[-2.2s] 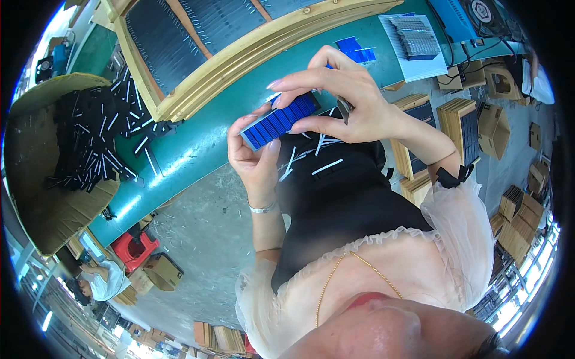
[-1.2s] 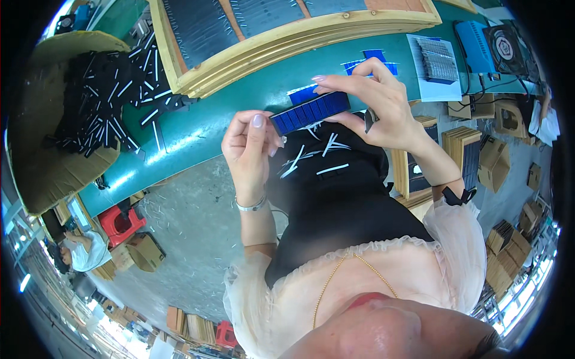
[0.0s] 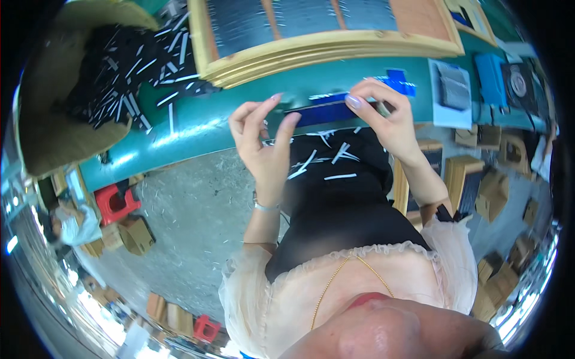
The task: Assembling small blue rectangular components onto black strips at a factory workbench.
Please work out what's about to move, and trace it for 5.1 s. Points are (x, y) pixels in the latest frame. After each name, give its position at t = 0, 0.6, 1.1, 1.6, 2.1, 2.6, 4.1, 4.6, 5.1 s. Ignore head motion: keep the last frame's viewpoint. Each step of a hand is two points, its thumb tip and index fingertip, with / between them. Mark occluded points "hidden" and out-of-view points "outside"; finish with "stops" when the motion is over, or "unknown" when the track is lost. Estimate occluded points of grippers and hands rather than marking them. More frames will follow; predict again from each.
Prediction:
black strip with blue cells: (322, 112) (297, 124) (406, 11) outside outside outside hidden hidden hidden
black backing strip: (172, 118) (172, 118) (172, 118) (178, 131) (168, 125) (325, 122) (274, 119) (325, 113) (329, 112)
row of blue cells: (329, 100) (329, 100) (329, 100) (329, 100) (329, 100) hidden (341, 103) (339, 123) (340, 122)
left hand: (296, 117)/(278, 100) (271, 127)/(257, 122) (179, 121)/(164, 117) (170, 131)/(172, 132) (163, 124)/(165, 118) (325, 127)/(274, 63) (264, 124)/(251, 100) (318, 136)/(303, 107) (324, 138)/(310, 107)
right hand: (348, 103)/(352, 107) (327, 129)/(331, 119) (393, 25)/outside outside outside (328, 92)/(339, 88) (349, 111)/(346, 86) (351, 135)/(351, 105) (353, 132)/(349, 105)

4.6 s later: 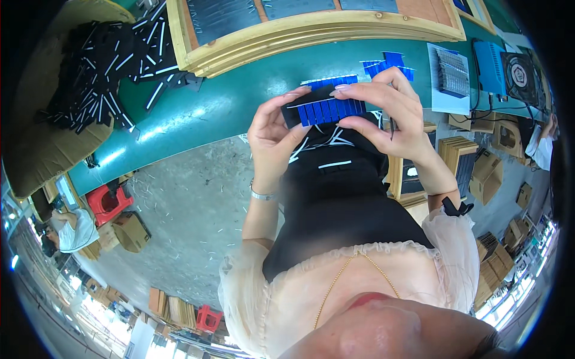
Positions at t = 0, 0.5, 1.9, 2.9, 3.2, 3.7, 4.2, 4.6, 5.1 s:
black backing strip: (316, 101) (321, 99) (328, 107) (328, 108) (329, 108) (336, 110) (326, 109) (319, 93) (302, 99)
row of blue cells: (332, 111) (333, 110) (327, 107) (329, 107) (330, 107) (335, 110) (324, 109) (308, 92) (290, 94)
left hand: (309, 126)/(291, 95) (316, 128)/(299, 95) (321, 126)/(298, 91) (324, 127)/(302, 92) (323, 130)/(301, 94) (303, 113)/(300, 98) (296, 115)/(293, 107) (283, 89)/(276, 79) (276, 80)/(273, 67)
right hand: (346, 124)/(346, 93) (348, 122)/(344, 93) (343, 124)/(338, 76) unknown

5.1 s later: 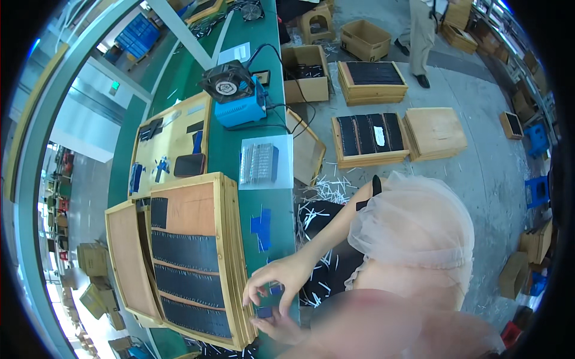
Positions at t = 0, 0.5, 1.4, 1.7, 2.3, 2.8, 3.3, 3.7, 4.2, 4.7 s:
black backing strip: (266, 311) (246, 275) (168, 212) (167, 214) hidden hidden hidden hidden hidden hidden
row of blue cells: (266, 311) (246, 275) hidden hidden hidden hidden hidden hidden hidden hidden
black backing strip: hidden hidden outside outside (247, 333) (267, 329) (276, 325) (276, 316) (260, 313) (259, 315)
row of blue cells: hidden (272, 277) (272, 277) (272, 277) (272, 277) (272, 277) (272, 277) (266, 288) (270, 300) (267, 303)
left hand: (258, 314)/(253, 312) (249, 357)/outside outside outside (260, 327)/(240, 314) (265, 334)/(254, 327) (272, 330)/(262, 325) (289, 312)/(272, 313) (285, 306)/(263, 311) unknown
right hand: (278, 309)/(261, 302) (260, 279)/(242, 274) (171, 205)/(164, 204) (171, 207)/(163, 206) (239, 312)/(235, 310) (304, 293)/(289, 292) (280, 269)/(260, 275) (275, 279)/(252, 284) (276, 294)/(253, 302) (276, 293)/(256, 300)

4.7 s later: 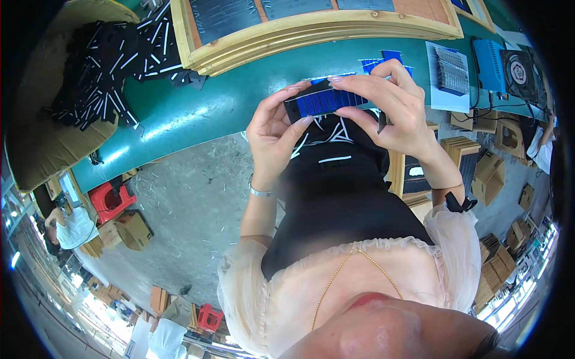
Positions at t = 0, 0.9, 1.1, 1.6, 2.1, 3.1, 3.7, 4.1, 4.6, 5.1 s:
black backing strip: (317, 98) (319, 103) (319, 103) (319, 104) (317, 102) (324, 109) (320, 105) (310, 105) (331, 96) outside
row of blue cells: (331, 101) (320, 102) (320, 102) (319, 103) (317, 102) (324, 109) (319, 106) (310, 106) (334, 95) hidden
right hand: (346, 111)/(340, 85) (334, 118)/(328, 70) (333, 118)/(326, 72) (334, 120)/(327, 73) (338, 118)/(331, 71) (346, 120)/(339, 80) (327, 98)/(332, 61) (340, 95)/(341, 95) (327, 111)/(335, 83) outside

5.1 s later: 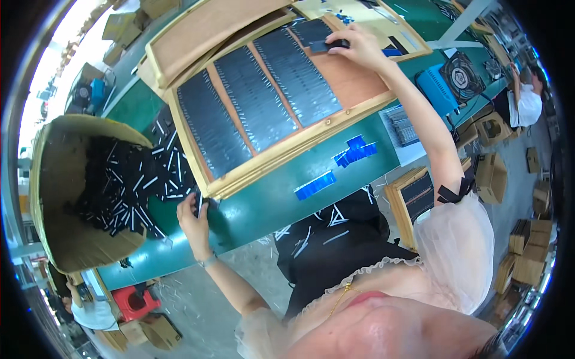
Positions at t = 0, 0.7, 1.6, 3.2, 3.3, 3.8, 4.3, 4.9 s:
black backing strip: (197, 203) (196, 224) (258, 210) (304, 200) (305, 201) (305, 200) (304, 203) (304, 207)
row of blue cells: (316, 187) (316, 187) (316, 187) (313, 203) (313, 203) (313, 203) (313, 203) (306, 205)
left hand: (204, 207)/(194, 196) (189, 224)/(184, 222) (250, 215)/(235, 199) (305, 221)/(285, 203) stops
right hand: (334, 51)/(332, 41) (322, 60)/(314, 52) (316, 232)/(316, 215) (322, 209)/(311, 193) (322, 209)/(310, 194) (322, 209)/(312, 194) (323, 207)/(312, 194) (317, 212)/(303, 188)

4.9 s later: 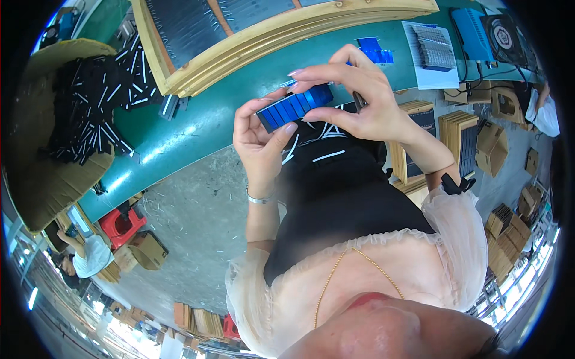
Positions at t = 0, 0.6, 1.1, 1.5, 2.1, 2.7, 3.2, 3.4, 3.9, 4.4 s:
black backing strip: (295, 107) (295, 104) (295, 104) (295, 105) (295, 106) (299, 107) (300, 104) (296, 102) (286, 135) outside
row of blue cells: (297, 106) (298, 104) (298, 104) (297, 105) (297, 106) (300, 108) (300, 105) (296, 103) (284, 138) hidden
left hand: (296, 126)/(263, 99) (293, 127)/(260, 100) (291, 127)/(257, 98) (291, 127)/(258, 99) (291, 129)/(257, 100) (279, 125)/(260, 95) (266, 119)/(262, 109) (256, 121)/(252, 112) (252, 135)/(237, 126) (177, 109)/(165, 100)
right hand: (313, 117)/(297, 78) (308, 117)/(293, 79) (305, 116)/(289, 78) (307, 117)/(291, 76) (304, 117)/(290, 76) (332, 114)/(317, 72) (295, 103)/(298, 52) (314, 80)/(318, 66) (297, 161)/(288, 124) outside

